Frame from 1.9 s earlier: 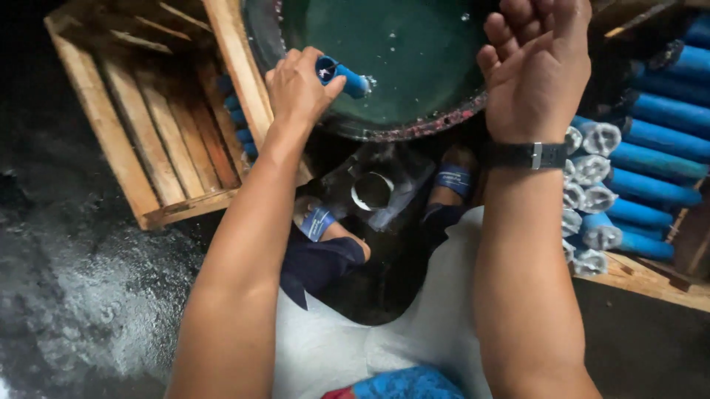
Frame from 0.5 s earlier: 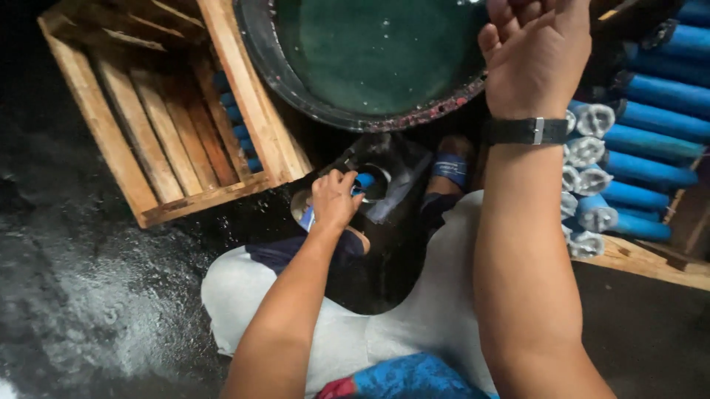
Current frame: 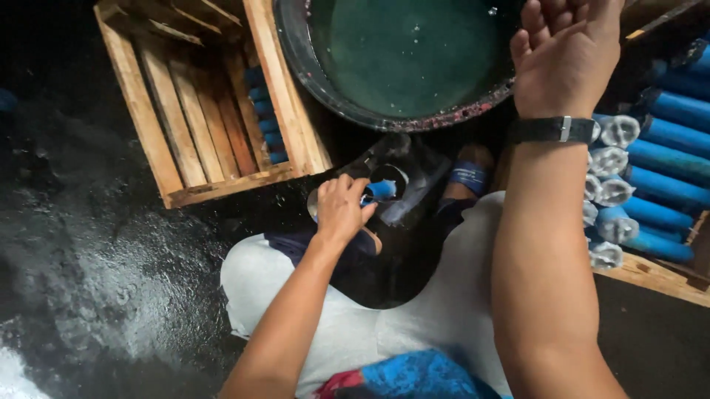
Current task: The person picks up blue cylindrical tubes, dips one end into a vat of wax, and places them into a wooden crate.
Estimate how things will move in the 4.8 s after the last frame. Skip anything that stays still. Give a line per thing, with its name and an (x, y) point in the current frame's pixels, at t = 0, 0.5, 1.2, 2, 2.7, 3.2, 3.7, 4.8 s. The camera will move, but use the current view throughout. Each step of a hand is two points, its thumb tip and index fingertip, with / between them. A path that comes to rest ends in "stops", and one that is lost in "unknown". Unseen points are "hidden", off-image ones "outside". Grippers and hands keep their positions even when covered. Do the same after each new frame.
blue cylindrical tube: (377, 191) (364, 195) (352, 84) (367, 73) (362, 167) (382, 181) (379, 184) (351, 150)
left hand: (372, 207)/(366, 182) (360, 209)/(350, 186) (347, 90)/(332, 72) (367, 73)/(348, 55) (360, 181)/(344, 154) (383, 192)/(374, 172) (376, 198)/(365, 177) (343, 157)/(328, 138)
right hand: outside outside outside outside outside outside/(592, 6) outside outside

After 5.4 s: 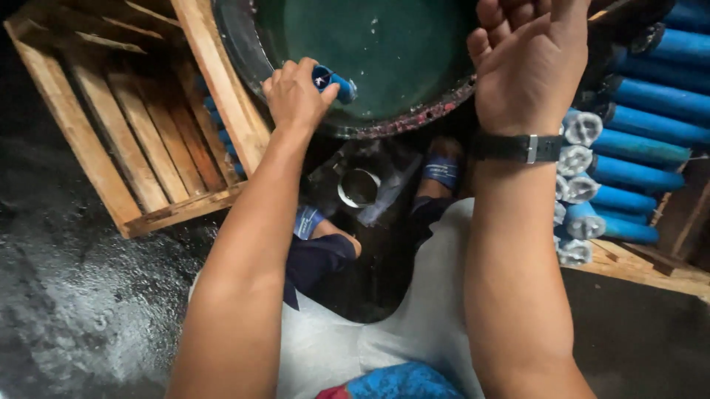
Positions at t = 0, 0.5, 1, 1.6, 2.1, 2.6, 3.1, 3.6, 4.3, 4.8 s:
blue cylindrical tube: (333, 84) (319, 91) (310, 156) (345, 193) (340, 200) (324, 216) (308, 138) (346, 77) (306, 62) (324, 69)
left hand: (336, 86)/(313, 65) (319, 96)/(296, 72) (304, 168)/(281, 142) (347, 203)/(332, 184) (339, 211)/(323, 190) (320, 231)/(303, 207) (297, 148)/(276, 124) (345, 76)/(323, 56) (303, 83)/(274, 47) (323, 187)/(300, 146)
right hand: outside outside (568, 4)/(525, 11) (554, 12)/(523, 21) (555, 9)/(522, 22) (560, 5)/(523, 12) (559, 2)/(537, 19) outside (352, 65)/(336, 83) (314, 87)/(322, 55)

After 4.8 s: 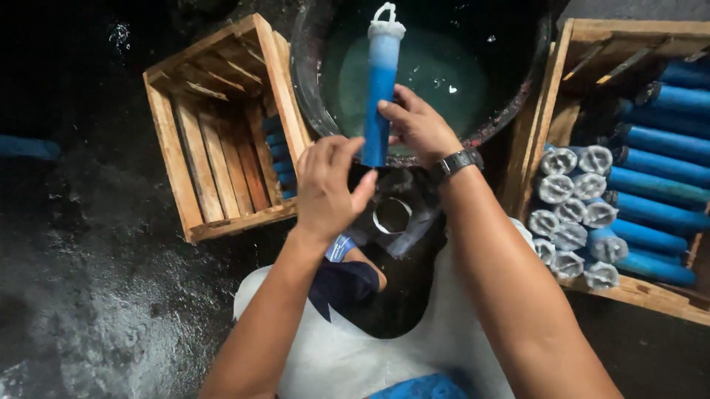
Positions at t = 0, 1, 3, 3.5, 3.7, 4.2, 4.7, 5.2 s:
blue cylindrical tube: (380, 94) (317, 95) (242, 95) hidden hidden hidden hidden hidden
blue cylindrical tube: (682, 101) (682, 101) (682, 101) (682, 101) (682, 101) (682, 101) (694, 95) (695, 92)
left hand: (374, 173)/(362, 139) (327, 114)/(321, 108) (248, 110)/(247, 95) (350, 200)/(357, 167) (360, 209)/(359, 180) (371, 219)/(368, 190) (364, 214)/(362, 195) (373, 222)/(369, 194)
right hand: (373, 103)/(379, 87) (383, 76)/(375, 72) (369, 95)/(377, 85) (393, 86)/(395, 68) (595, 147)/(591, 126) (657, 122)/(675, 100) (665, 104)/(664, 102) (664, 105)/(693, 82)

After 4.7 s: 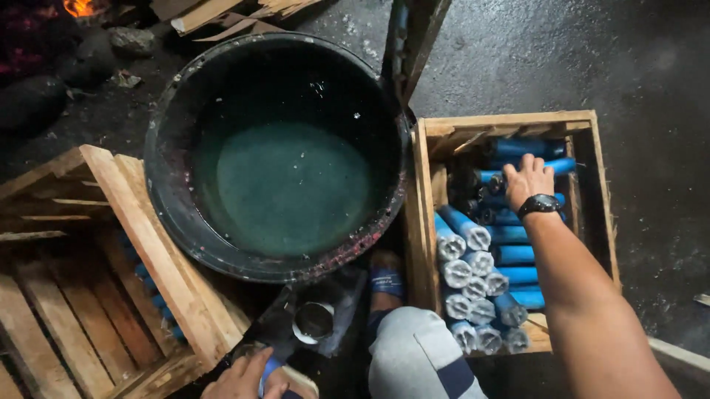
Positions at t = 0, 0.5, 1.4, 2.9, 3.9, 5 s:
blue cylindrical tube: (528, 171) (538, 181) (310, 331) (249, 352) (313, 335) (307, 356)
left hand: (280, 376)/(273, 346) outside/(281, 361) outside outside (318, 350)/(299, 338) (306, 377)/(288, 361)
right hand: (511, 177)/(509, 174) (519, 198)/(532, 178) (308, 301)/(291, 311) (340, 299)/(332, 274) (412, 274)/(385, 255) (397, 264)/(372, 253)

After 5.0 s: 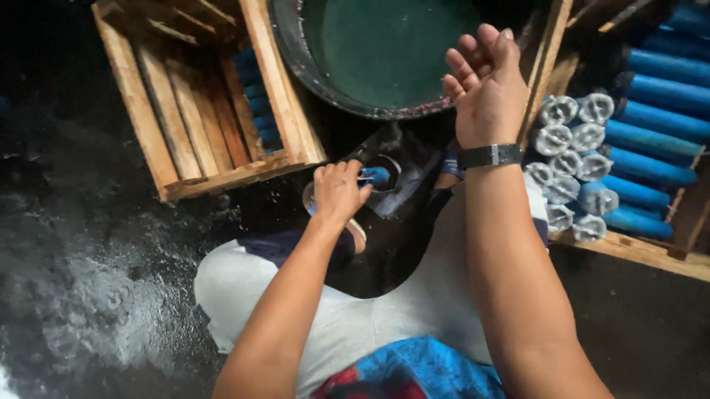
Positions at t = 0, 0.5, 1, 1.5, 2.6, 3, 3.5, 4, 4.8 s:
blue cylindrical tube: (373, 176) (365, 178) (357, 173) (367, 49) (360, 69) (366, 162) (377, 168) (373, 174) (368, 162)
left hand: (369, 188)/(357, 169) (361, 190)/(351, 169) (347, 179)/(336, 161) (361, 49)/(343, 31) (351, 81)/(333, 59) (362, 171)/(351, 152) (378, 176)/(367, 159) (370, 183)/(357, 166) (362, 170)/(350, 153)
right hand: (509, 35)/(482, 31) (514, 37)/(484, 32) (536, 28)/(503, 19) (546, 7)/outside (539, 15)/(507, 10) (529, 24)/(496, 18) (530, 19)/(498, 15) (519, 28)/(487, 26) (526, 22)/(495, 17)

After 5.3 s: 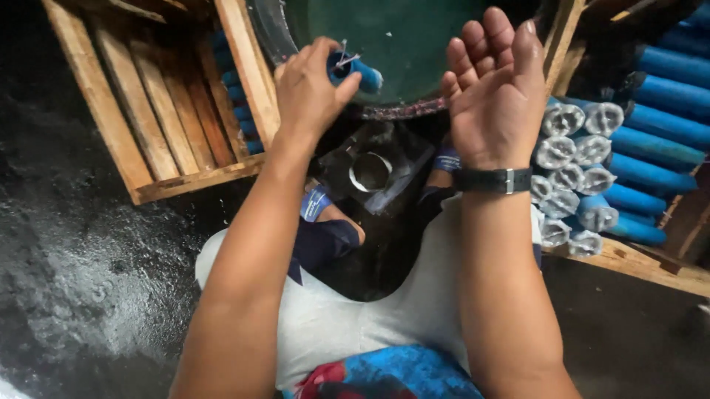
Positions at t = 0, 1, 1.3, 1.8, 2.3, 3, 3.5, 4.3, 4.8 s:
blue cylindrical tube: (355, 72) (347, 94) (353, 172) (362, 171) (362, 178) (348, 188) (342, 96) (358, 71) (346, 137)
left hand: (358, 75)/(338, 51) (342, 111)/(326, 77) (350, 181)/(337, 160) (368, 183)/(355, 163) (362, 192)/(349, 171) (348, 204)/(334, 182) (339, 104)/(318, 78) (356, 74)/(339, 48) (333, 145)/(316, 126)
right hand: (531, 30)/(490, 18) (536, 43)/(496, 29) (527, 45)/(489, 29) (527, 43)/(489, 28) (525, 44)/(488, 29) (525, 44)/(488, 31) (532, 30)/(495, 20) (545, 28)/(505, 9) (537, 38)/(501, 20)

